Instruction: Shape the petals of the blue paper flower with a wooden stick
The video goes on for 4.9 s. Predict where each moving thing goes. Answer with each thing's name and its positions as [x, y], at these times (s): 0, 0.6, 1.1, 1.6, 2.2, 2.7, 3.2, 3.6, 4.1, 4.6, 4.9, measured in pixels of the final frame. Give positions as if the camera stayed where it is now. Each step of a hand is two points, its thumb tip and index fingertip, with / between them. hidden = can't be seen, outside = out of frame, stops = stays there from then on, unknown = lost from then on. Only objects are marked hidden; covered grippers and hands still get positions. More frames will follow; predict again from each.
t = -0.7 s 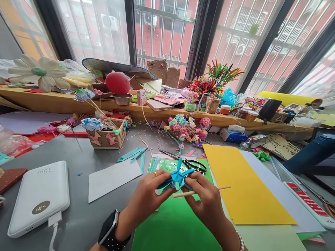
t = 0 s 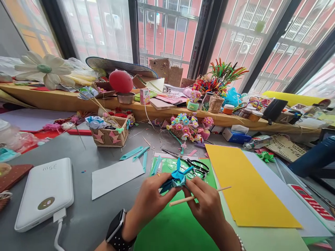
blue paper flower: [178, 177] [177, 175] [177, 174] [178, 174] [180, 173] [180, 173] [179, 174] [182, 171] [180, 176] [178, 179] [177, 180]
wooden stick: [198, 197] [195, 200] [202, 197] [204, 202] [204, 204] [201, 207] [203, 208] [207, 202] [208, 197] [202, 195] [199, 200]
left hand: [178, 186]/[176, 186] [178, 184]/[178, 182] [179, 183]/[177, 178] [174, 182]/[172, 181] [175, 182]/[173, 184] [174, 182]/[174, 182] [173, 181]/[173, 186] [175, 184]/[170, 181] [178, 184]/[177, 177] [177, 189]/[173, 187] [175, 189]/[171, 191]
right hand: [185, 188]/[182, 182] [182, 189]/[180, 181] [186, 188]/[184, 178] [188, 188]/[184, 182] [186, 191]/[184, 184] [184, 192]/[183, 185] [185, 194]/[184, 188] [192, 187]/[190, 184] [192, 189]/[189, 185] [190, 186]/[185, 185] [188, 190]/[183, 191]

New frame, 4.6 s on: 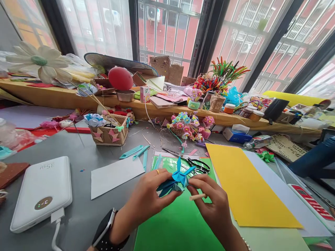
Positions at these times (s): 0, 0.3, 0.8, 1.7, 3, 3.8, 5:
blue paper flower: [179, 179] [178, 180] [178, 180] [179, 175] [174, 176] [175, 207] [181, 179]
wooden stick: [204, 195] [202, 200] [202, 201] [214, 196] [200, 204] [205, 195] [206, 198]
left hand: [178, 189]/[174, 187] [176, 189]/[172, 191] [177, 190]/[173, 192] [174, 174]/[171, 168] [169, 168]/[175, 170] [184, 186]/[186, 201] [182, 189]/[182, 184]
right hand: [191, 187]/[186, 185] [189, 190]/[185, 191] [188, 190]/[184, 189] [196, 187]/[196, 178] [186, 191]/[183, 189] [189, 195]/[193, 188] [194, 188]/[195, 191]

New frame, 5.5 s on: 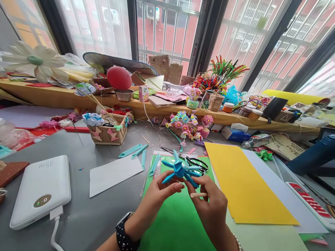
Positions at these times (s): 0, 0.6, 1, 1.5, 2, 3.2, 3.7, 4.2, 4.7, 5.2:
blue paper flower: [180, 170] [171, 169] [172, 171] [182, 162] [173, 173] [183, 179] [182, 183] [178, 201] [177, 198] [177, 197]
wooden stick: [203, 195] [197, 192] [199, 199] [206, 190] [197, 201] [203, 198] [198, 195] [197, 182] [195, 187] [195, 187]
left hand: [184, 184]/[182, 176] [179, 178]/[176, 174] [181, 181]/[177, 177] [183, 186]/[170, 168] [173, 181]/[179, 177] [181, 190]/[184, 183] [178, 189]/[183, 186] [184, 187]/[184, 186] [183, 186]/[179, 181] [183, 187]/[177, 181]
right hand: [188, 183]/[191, 182] [186, 185]/[186, 177] [187, 184]/[182, 180] [195, 179]/[192, 173] [185, 187]/[179, 182] [189, 184]/[187, 183] [187, 184]/[187, 186] [188, 180]/[190, 189] [183, 184]/[184, 184] [186, 188]/[185, 185]

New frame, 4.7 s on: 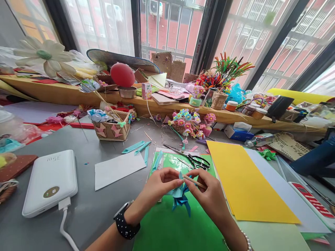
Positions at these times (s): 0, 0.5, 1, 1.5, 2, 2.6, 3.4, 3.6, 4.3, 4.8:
blue paper flower: [180, 193] [179, 192] [181, 195] [182, 206] [181, 208] [182, 206] [183, 202] [183, 199] [182, 209] [180, 207]
wooden stick: [197, 183] [197, 183] [199, 186] [199, 193] [197, 200] [199, 197] [202, 196] [202, 197] [199, 189] [198, 190]
left hand: [185, 182]/[182, 178] [186, 183]/[179, 177] [187, 189]/[183, 186] [188, 199]/[182, 196] [187, 200]/[182, 196] [187, 195]/[184, 193] [185, 192]/[183, 193] [183, 192]/[182, 195] [187, 192]/[182, 193] [186, 190]/[179, 193]
right hand: [186, 181]/[186, 180] [189, 184]/[187, 181] [191, 189]/[188, 186] [190, 200]/[189, 196] [187, 200]/[188, 196] [189, 197]/[191, 193] [193, 197]/[191, 192] [193, 198]/[190, 194] [187, 191]/[189, 193] [188, 191]/[189, 192]

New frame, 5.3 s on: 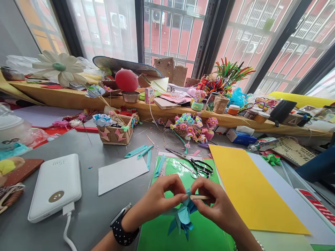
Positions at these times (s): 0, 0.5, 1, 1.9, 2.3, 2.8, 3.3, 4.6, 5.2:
blue paper flower: [183, 213] [183, 207] [183, 208] [183, 206] [182, 199] [181, 200] [183, 199] [183, 196] [180, 193]
wooden stick: [202, 197] [202, 193] [201, 194] [199, 192] [200, 187] [198, 189] [201, 188] [195, 189] [194, 188]
left hand: [189, 196]/[183, 199] [188, 191]/[183, 195] [188, 194]/[182, 194] [187, 190]/[181, 194] [183, 188]/[181, 193] [183, 188]/[182, 190] [186, 187]/[185, 191] [181, 193]/[183, 196] [178, 189]/[181, 192]
right hand: [195, 201]/[194, 198] [193, 195]/[192, 196] [192, 195]/[192, 195] [190, 193]/[190, 194] [192, 191]/[191, 192] [191, 193]/[189, 191] [193, 193]/[192, 188] [191, 194]/[187, 194] [190, 190]/[186, 193]

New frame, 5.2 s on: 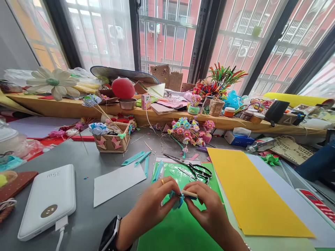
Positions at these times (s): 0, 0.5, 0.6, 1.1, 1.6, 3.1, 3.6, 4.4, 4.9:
blue paper flower: [178, 200] [177, 212] [178, 212] [178, 213] [178, 211] [179, 214] [177, 220] [172, 219] [172, 214]
wooden stick: [191, 195] [194, 199] [193, 198] [194, 197] [194, 197] [199, 200] [197, 204] [198, 211] [198, 214]
left hand: [176, 196]/[178, 199] [178, 199]/[178, 200] [180, 200]/[179, 199] [180, 199]/[180, 199] [179, 196]/[178, 201] [180, 203]/[181, 202] [184, 202]/[182, 203] [182, 194]/[181, 196] [181, 191]/[178, 194]
right hand: [187, 197]/[183, 200] [187, 200]/[184, 199] [186, 201]/[184, 200] [185, 199]/[184, 201] [186, 196]/[184, 198] [189, 202]/[191, 208] [188, 205]/[189, 210] [188, 202]/[181, 201] [189, 199]/[181, 199]

